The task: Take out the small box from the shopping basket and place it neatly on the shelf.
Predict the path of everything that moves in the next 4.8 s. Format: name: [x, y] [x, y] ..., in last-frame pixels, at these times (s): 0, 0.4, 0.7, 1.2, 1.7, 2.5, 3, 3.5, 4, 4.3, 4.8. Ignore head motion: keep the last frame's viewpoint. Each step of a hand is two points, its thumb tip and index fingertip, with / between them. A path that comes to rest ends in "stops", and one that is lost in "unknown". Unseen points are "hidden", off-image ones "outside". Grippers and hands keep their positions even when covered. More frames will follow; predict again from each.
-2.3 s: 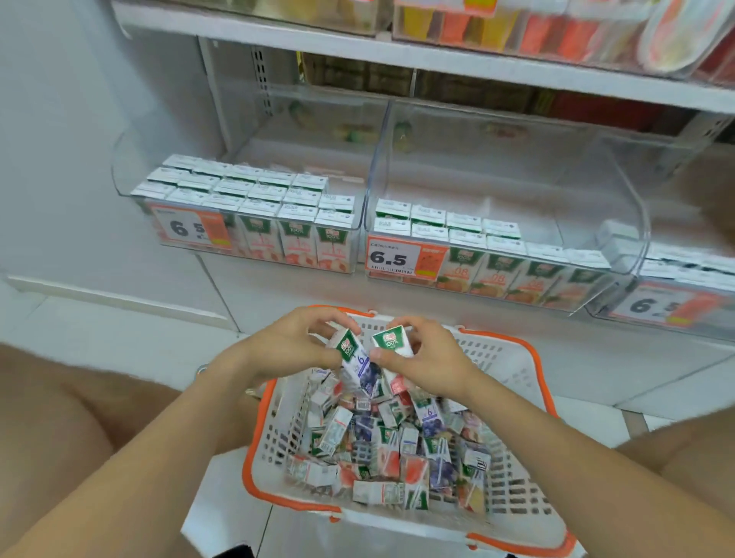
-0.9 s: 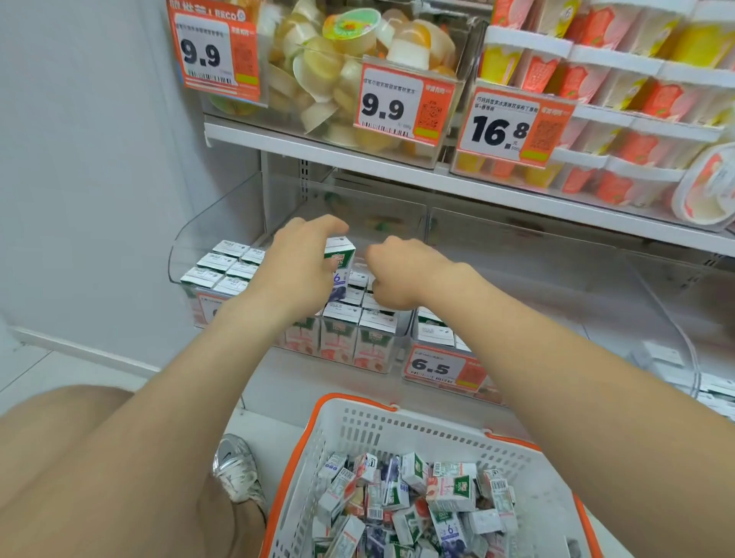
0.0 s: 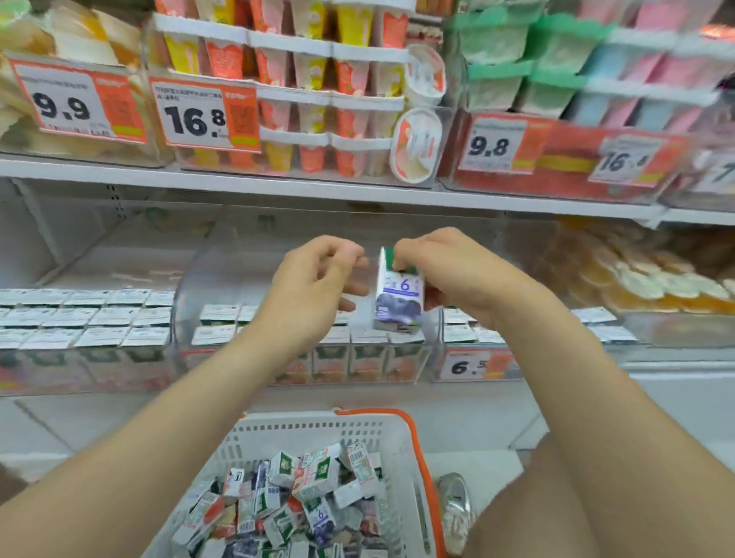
purple grape juice carton: [399, 292] [503, 269] [472, 298] stops
pink peach juice carton: hidden hidden hidden hidden hidden hidden [287, 463] [253, 473] [232, 323] [246, 311] [161, 281]
pink peach juice carton: hidden hidden hidden hidden hidden hidden [358, 461] [316, 464] [280, 320] [275, 306] [228, 285]
left hand: [348, 249]/[361, 255] [465, 328]/[456, 287] [470, 347]/[452, 289] [425, 341]/[432, 310] [301, 481]/[307, 473] [294, 515]/[340, 468] [297, 470]/[292, 451] [277, 454]/[251, 450] [244, 259]/[196, 275] [256, 253]/[235, 293] [160, 265]/[161, 245]
right hand: [393, 265]/[400, 278] [511, 269]/[504, 247] [478, 300]/[459, 284] [487, 295]/[471, 277] [370, 471]/[378, 484] [370, 477]/[357, 457] [356, 442]/[352, 436] [303, 493]/[308, 451] [267, 323]/[268, 296] [267, 298]/[265, 277] [218, 297]/[217, 259]

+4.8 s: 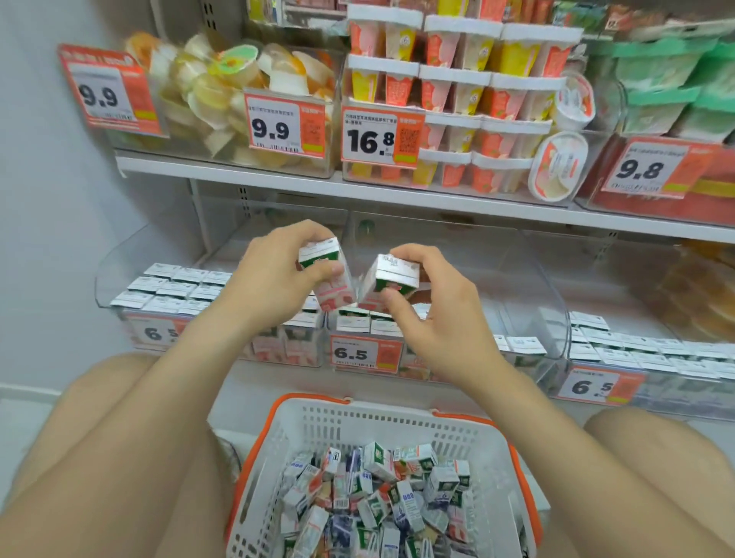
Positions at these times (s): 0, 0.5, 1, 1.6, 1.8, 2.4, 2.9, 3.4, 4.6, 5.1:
pink peach juice carton: [327, 274] [196, 235] [187, 242] [180, 254] stops
pink peach juice carton: [388, 283] [260, 245] [221, 249] [207, 265] stops
orange juice carton: hidden hidden hidden hidden hidden hidden hidden [307, 506] [375, 429] [484, 301]
purple grape juice carton: hidden hidden hidden hidden hidden hidden hidden [330, 521] [432, 406] [547, 281]
left hand: [338, 261]/[338, 244] [158, 249]/[180, 227] [135, 244]/[173, 220] [168, 264]/[179, 263] [213, 304]/[200, 316] [304, 477]/[298, 483] [317, 541]/[322, 501] [302, 516]/[301, 489] [383, 404]/[378, 391] [486, 294]/[488, 277]
right hand: [389, 292]/[392, 260] [257, 253]/[254, 229] [214, 252]/[214, 234] [225, 260]/[220, 264] [228, 278]/[219, 288] [391, 462]/[394, 472] [363, 528]/[348, 518] [333, 535]/[337, 509] [443, 419]/[404, 405] [523, 282]/[546, 266]

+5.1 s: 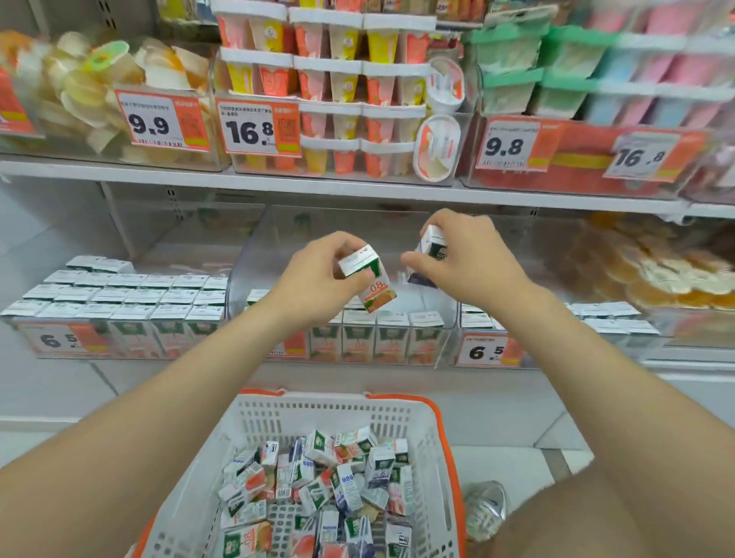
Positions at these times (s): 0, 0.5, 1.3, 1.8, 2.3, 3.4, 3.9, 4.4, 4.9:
orange juice carton: [369, 278] [391, 301] stops
purple grape juice carton: [426, 255] [454, 271] [525, 280] [523, 287] [520, 295] stops
pink peach juice carton: hidden hidden hidden hidden hidden [335, 554] [311, 466] [322, 385] [371, 323]
purple grape juice carton: hidden hidden hidden hidden hidden hidden [358, 450] [386, 346] [433, 322]
left hand: [369, 271]/[371, 255] [391, 301]/[404, 287] [498, 330]/[477, 309] [449, 314]/[463, 299] [332, 458]/[344, 473] [342, 554]/[342, 534] [314, 475]/[322, 461] [337, 386]/[335, 386] [375, 312]/[373, 300]
right hand: [402, 257]/[428, 242] [431, 263]/[456, 244] [515, 287]/[516, 268] [511, 286]/[509, 273] [403, 450]/[405, 454] [388, 510]/[385, 506] [368, 450]/[379, 447] [379, 364]/[389, 357] [425, 310]/[428, 276]

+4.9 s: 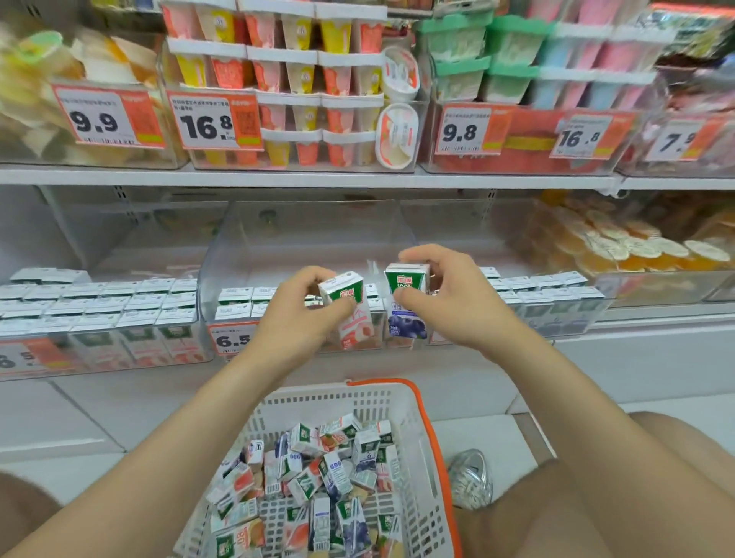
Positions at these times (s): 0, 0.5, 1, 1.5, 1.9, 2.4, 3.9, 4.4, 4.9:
pink peach juice carton: [348, 308] [397, 266] [394, 278] [392, 289] stops
purple grape juice carton: [407, 301] [453, 229] [507, 238] [512, 262] [506, 272] stops
orange juice carton: hidden hidden hidden hidden hidden hidden [299, 532] [298, 427] [289, 402]
purple grape juice carton: [354, 525] [354, 525] [354, 525] [354, 525] [354, 525] [354, 525] [358, 500] [343, 422] [326, 385]
left hand: [351, 298]/[348, 287] [394, 271]/[400, 251] [429, 261]/[432, 253] [484, 295]/[462, 297] [479, 292]/[469, 292] [374, 346]/[388, 353] [299, 516]/[286, 524] [288, 453]/[295, 428] [282, 425]/[286, 377]
right hand: [398, 292]/[398, 260] [452, 232]/[448, 202] [524, 239]/[512, 212] [532, 263]/[508, 243] [519, 274]/[509, 270] [417, 368]/[416, 383] [353, 492]/[355, 479] [330, 412]/[338, 401] [322, 388]/[318, 354]

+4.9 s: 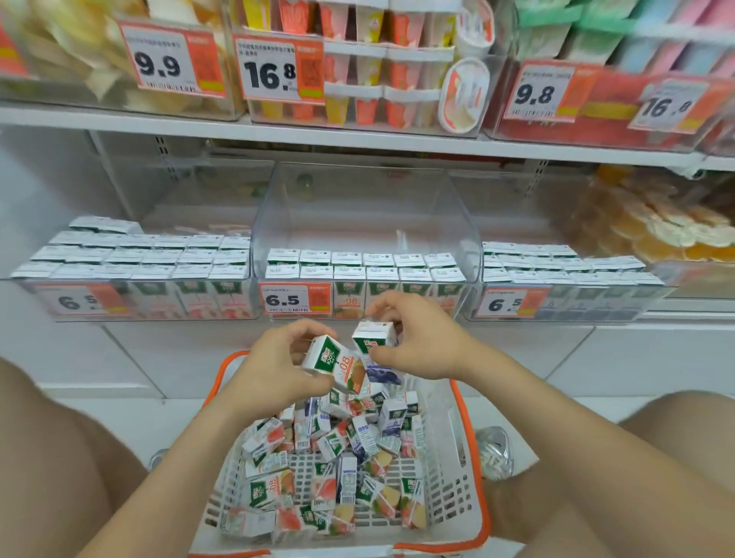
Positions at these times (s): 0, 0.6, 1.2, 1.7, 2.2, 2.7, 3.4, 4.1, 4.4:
orange juice carton: [335, 364] [302, 223] [294, 235] [289, 243] stops
purple grape juice carton: [377, 350] [350, 228] [358, 216] [446, 212] [626, 222] [586, 253] stops
left hand: [331, 384]/[336, 339] [297, 212]/[319, 192] [256, 232]/[290, 234] [435, 224]/[439, 193] [553, 263]/[541, 261] [548, 279]/[524, 273] [405, 374]/[403, 373] unknown
right hand: [371, 352]/[367, 319] [349, 230]/[344, 202] [365, 214]/[351, 191] [454, 200]/[438, 181] [632, 236]/[624, 207] [608, 261]/[577, 241] [454, 393]/[454, 401] unknown

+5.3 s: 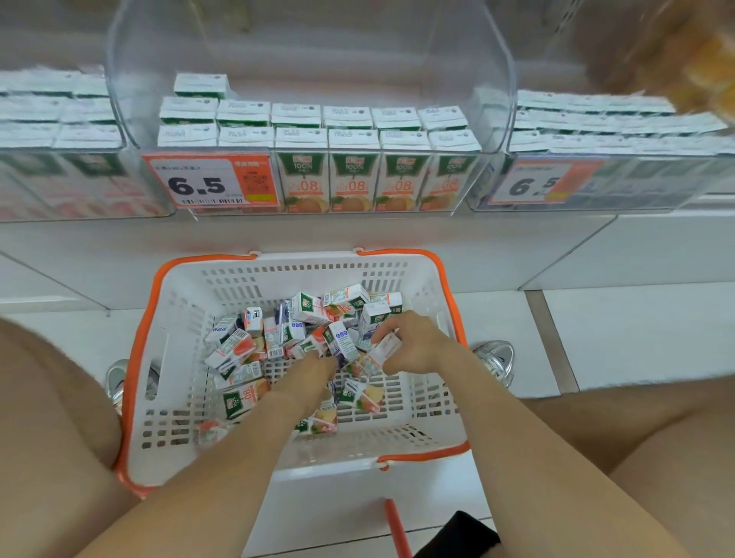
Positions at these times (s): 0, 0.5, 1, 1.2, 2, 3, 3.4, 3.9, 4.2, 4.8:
purple grape juice carton: [331, 380] [322, 325] [241, 192] [195, 43] [157, 20] outside [703, 83] [697, 96] [693, 103] [693, 103]
orange juice carton: [378, 354] [357, 325] [321, 174] [321, 6] [247, 86] stops
left hand: [323, 389]/[327, 379] [316, 336]/[337, 297] [252, 153]/[265, 124] [195, 17]/outside [153, 1]/outside [596, 106]/[591, 101] [587, 125]/[544, 134] [592, 133]/[552, 137] [521, 135]/[547, 128] [296, 338]/[310, 342]
right hand: [381, 368]/[375, 342] [347, 284]/[368, 306] [294, 90]/[327, 144] outside [265, 67]/[251, 66] outside outside/[729, 46] [712, 111]/[692, 83] [548, 181]/[555, 184] [401, 342]/[403, 346]

